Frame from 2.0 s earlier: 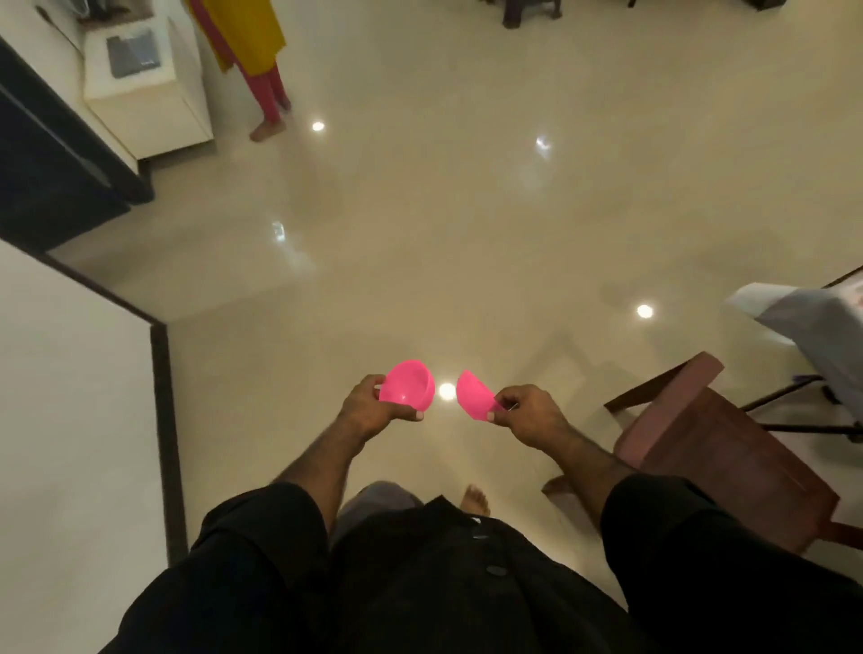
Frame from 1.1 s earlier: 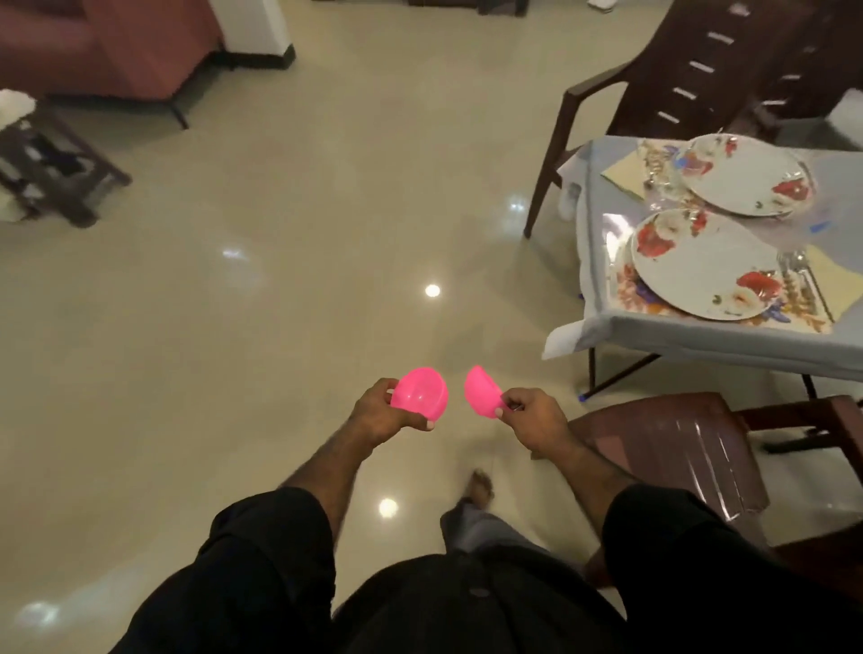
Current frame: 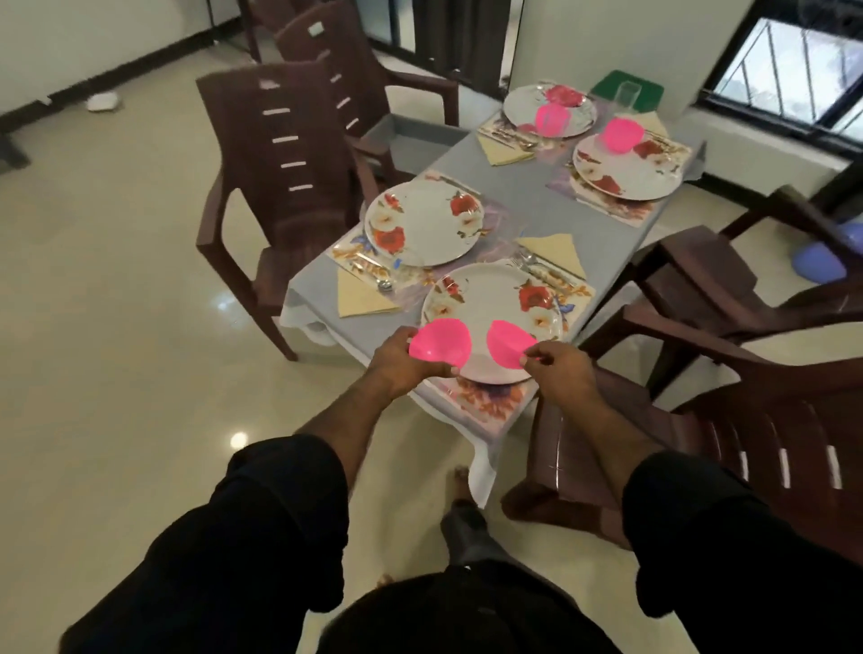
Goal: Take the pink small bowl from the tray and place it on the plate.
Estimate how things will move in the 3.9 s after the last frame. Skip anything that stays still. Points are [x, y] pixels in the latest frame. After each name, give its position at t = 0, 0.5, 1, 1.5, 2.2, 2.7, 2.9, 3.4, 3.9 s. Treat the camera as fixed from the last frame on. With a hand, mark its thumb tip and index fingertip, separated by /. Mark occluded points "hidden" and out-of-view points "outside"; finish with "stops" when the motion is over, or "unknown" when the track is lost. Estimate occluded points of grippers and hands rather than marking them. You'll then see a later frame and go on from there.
small pink bowl: [508, 344] [492, 290] [478, 282] [483, 272] [488, 273] [496, 272] stops
small pink bowl: [441, 344] [463, 261] [467, 214] [465, 197] [462, 197] [455, 199] [453, 197] [437, 189] [434, 229]
left hand: [459, 370]/[423, 334] [480, 275]/[452, 264] [481, 222]/[452, 217] [483, 200]/[446, 202] [479, 203]/[441, 200] [468, 206]/[434, 201] [466, 208]/[433, 194] [433, 211]/[428, 168] [378, 203]/[371, 193]
right hand: [523, 362]/[527, 356] [511, 306]/[508, 302] [479, 297]/[497, 263] [482, 280]/[502, 257] [498, 290]/[506, 246] [503, 291]/[510, 244] [497, 278]/[511, 237] [453, 206]/[452, 197] [432, 233]/[438, 232]

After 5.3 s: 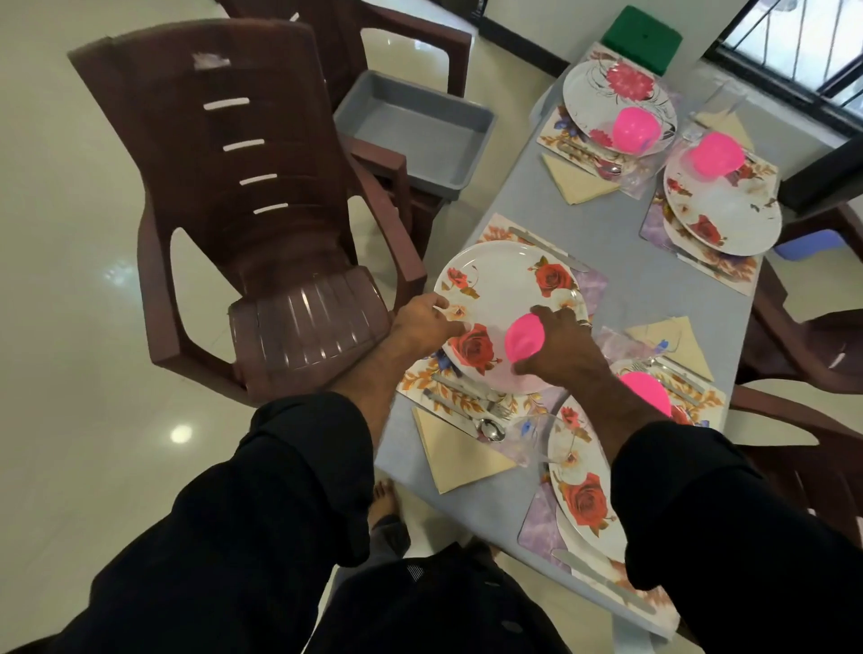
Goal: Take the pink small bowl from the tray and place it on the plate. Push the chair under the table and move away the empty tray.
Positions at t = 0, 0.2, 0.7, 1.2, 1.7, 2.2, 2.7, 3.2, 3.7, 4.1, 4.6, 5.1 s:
small pink bowl: [526, 338] [524, 353] [516, 364] [515, 361] [524, 363] stops
brown plastic armchair: [270, 243] [270, 243] [270, 243] [270, 243] [270, 243] [270, 243] [270, 243] [270, 243] [270, 243] [280, 221] [275, 245] [256, 246]
left hand: [467, 326]/[447, 307] [472, 327]/[452, 307] [469, 335]/[451, 315] [458, 344]/[440, 327] [389, 393]/[353, 375] [169, 479]/[122, 460] outside outside outside outside [215, 9]/[265, 22] [168, 16]/[197, 32]
right hand: [508, 378]/[534, 313] [515, 393]/[528, 324] [517, 402]/[513, 333] [513, 406]/[516, 329] [452, 388]/[457, 328] [224, 466]/[225, 402] [19, 435]/[27, 379] outside outside/[31, 30] [117, 12]/[179, 16] [130, 11]/[176, 75] [88, 42]/[107, 56]

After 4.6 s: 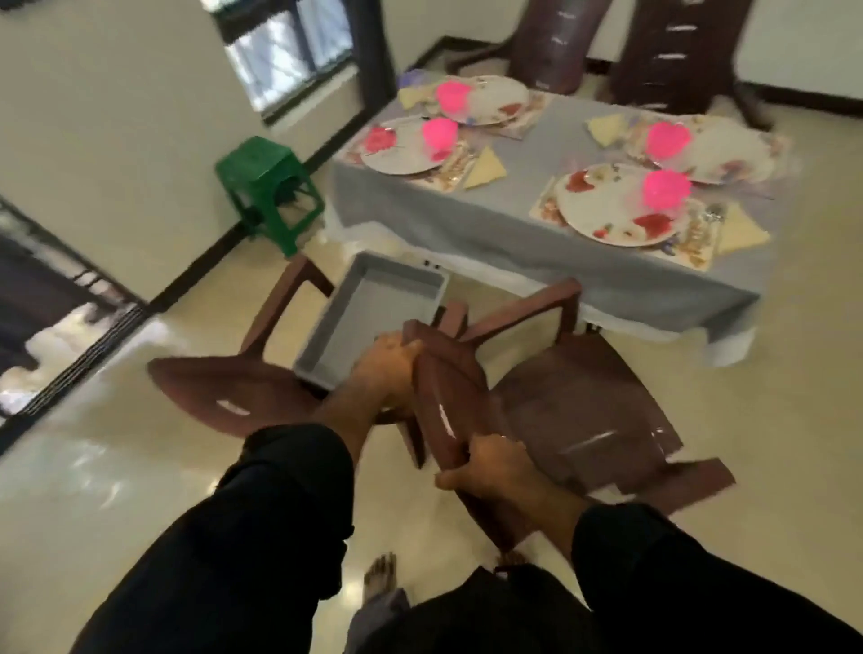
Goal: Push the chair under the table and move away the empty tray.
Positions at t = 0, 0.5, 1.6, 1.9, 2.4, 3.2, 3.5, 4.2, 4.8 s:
brown plastic armchair: [546, 418] [550, 438] [573, 398] [570, 388] [557, 381] [566, 377] [578, 387] [570, 381] [582, 380]
left hand: [427, 386]/[425, 347] [411, 456]/[421, 428] [508, 459]/[521, 449] [506, 431]/[518, 425] [483, 424]/[503, 413] [499, 402]/[522, 397] [510, 416]/[531, 411] [512, 420]/[534, 413] [437, 415]/[445, 358]
right hand: [435, 480]/[468, 453] [474, 535]/[476, 519] [632, 500]/[624, 496] [616, 481]/[610, 469] [594, 467]/[589, 457] [607, 450]/[610, 448] [626, 461]/[622, 466] [630, 458]/[622, 460] [518, 459]/[545, 387]

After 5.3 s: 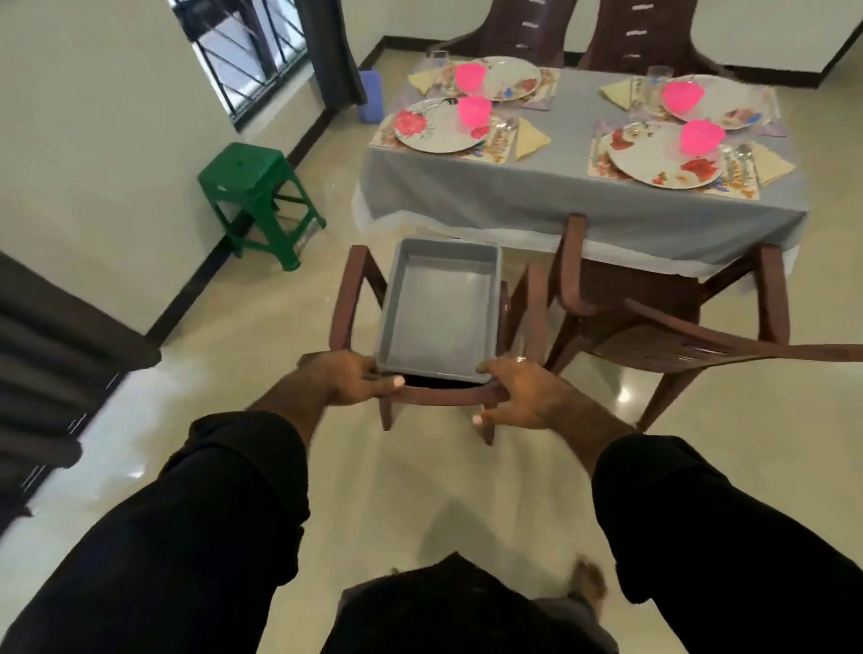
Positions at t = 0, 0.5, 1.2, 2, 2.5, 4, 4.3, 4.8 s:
brown plastic armchair: [438, 351] [424, 340] [429, 273] stops
gray plastic tray: [441, 309] [426, 292] [431, 227] [437, 217] [406, 196] hidden hidden hidden
left hand: [409, 383]/[389, 374] [343, 378]/[366, 374] [362, 287]/[380, 289] [378, 290]/[384, 284] [349, 236]/[348, 238] [304, 55]/[302, 60] [332, 19]/[333, 27] outside
right hand: [475, 415]/[481, 367] [459, 390]/[459, 381] [454, 303]/[451, 298] [463, 305]/[462, 299] [375, 243]/[405, 237] [322, 60]/[342, 66] [342, 22]/[362, 30] outside

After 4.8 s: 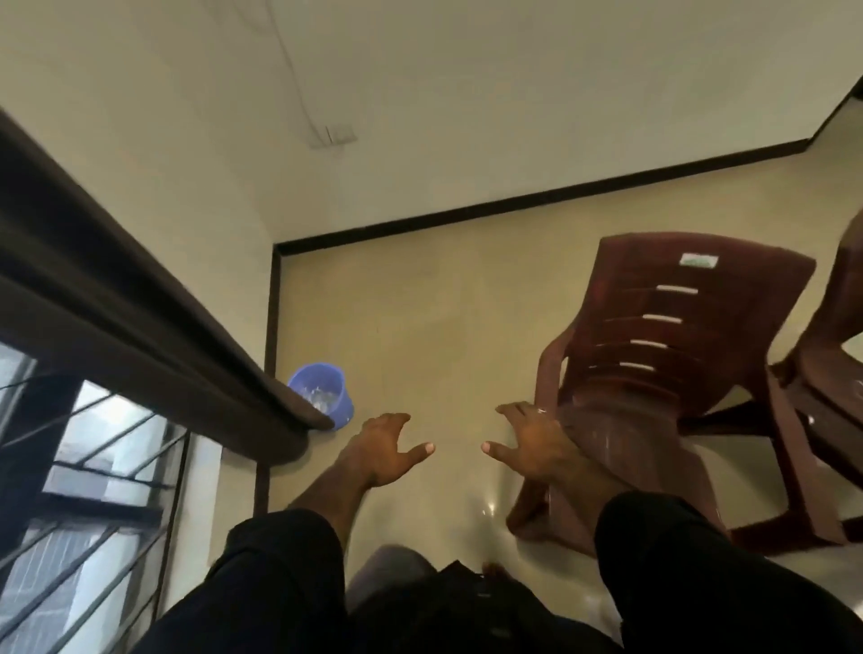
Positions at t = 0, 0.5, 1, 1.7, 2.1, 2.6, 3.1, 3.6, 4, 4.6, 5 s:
brown plastic armchair: [654, 398] [654, 398] [654, 398] [654, 398] [646, 394] [645, 384] [670, 386] [674, 430] [679, 445] [674, 447] [678, 459]
left hand: [431, 444]/[405, 415] [433, 267]/[425, 255] [503, 183]/[497, 179] [684, 175]/[706, 180] [744, 223]/[816, 227] [718, 229]/[732, 245] [720, 229]/[728, 253] [717, 265]/[712, 287] [723, 276]/[725, 302] [718, 274]/[718, 284] [722, 277]/[721, 288]
right hand: [483, 444]/[499, 409] [465, 273]/[490, 265] [542, 192]/[565, 189] [682, 228]/[725, 243] [684, 228]/[690, 255] [668, 228]/[660, 242] [673, 223]/[664, 241] [676, 255]/[660, 283] [670, 267]/[662, 296] [649, 279]/[643, 293] [648, 294]/[647, 304]

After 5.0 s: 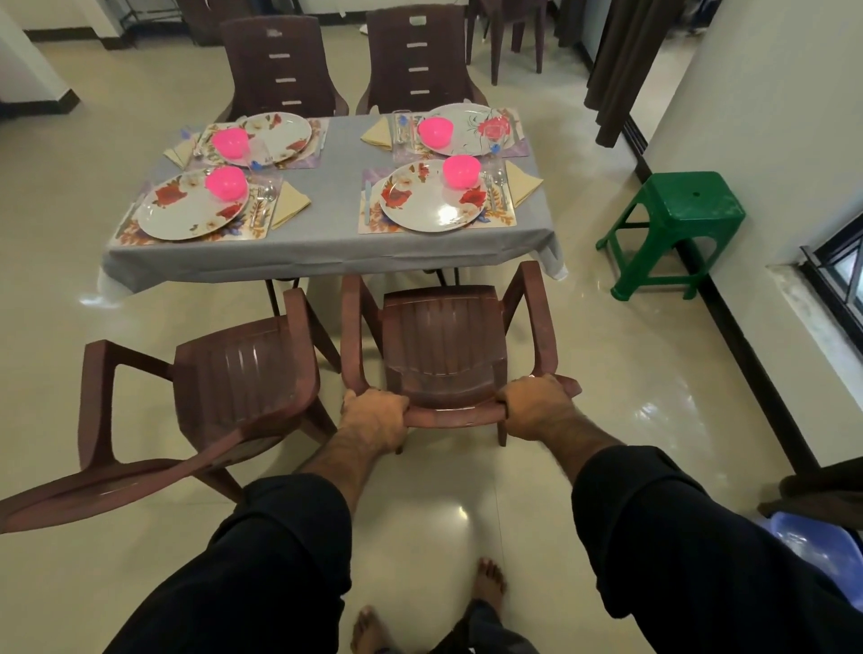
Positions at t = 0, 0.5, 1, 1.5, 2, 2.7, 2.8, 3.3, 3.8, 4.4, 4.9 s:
brown plastic armchair: [446, 360] [446, 356] [477, 353] stops
brown plastic armchair: [220, 405] [220, 405] [220, 405] [181, 416] [197, 388] [203, 368] [205, 366] [207, 371] [216, 375] [224, 362] [224, 362]
left hand: [400, 432]/[406, 421] [416, 429]/[410, 403] [235, 468]/[210, 406] [84, 529]/[113, 502] [88, 474]/[94, 466] [80, 442]/[81, 431] [81, 439]/[90, 429] [76, 444]/[81, 435] [78, 452]/[88, 443] outside/[42, 388] outside
right hand: [501, 419]/[501, 414] [491, 422]/[492, 403] [296, 459]/[296, 393] [185, 485]/[202, 465] [180, 448]/[192, 441] [167, 424]/[177, 413] [163, 421]/[174, 411] [169, 427]/[178, 419] [176, 437]/[184, 427] [31, 427]/[100, 394] outside

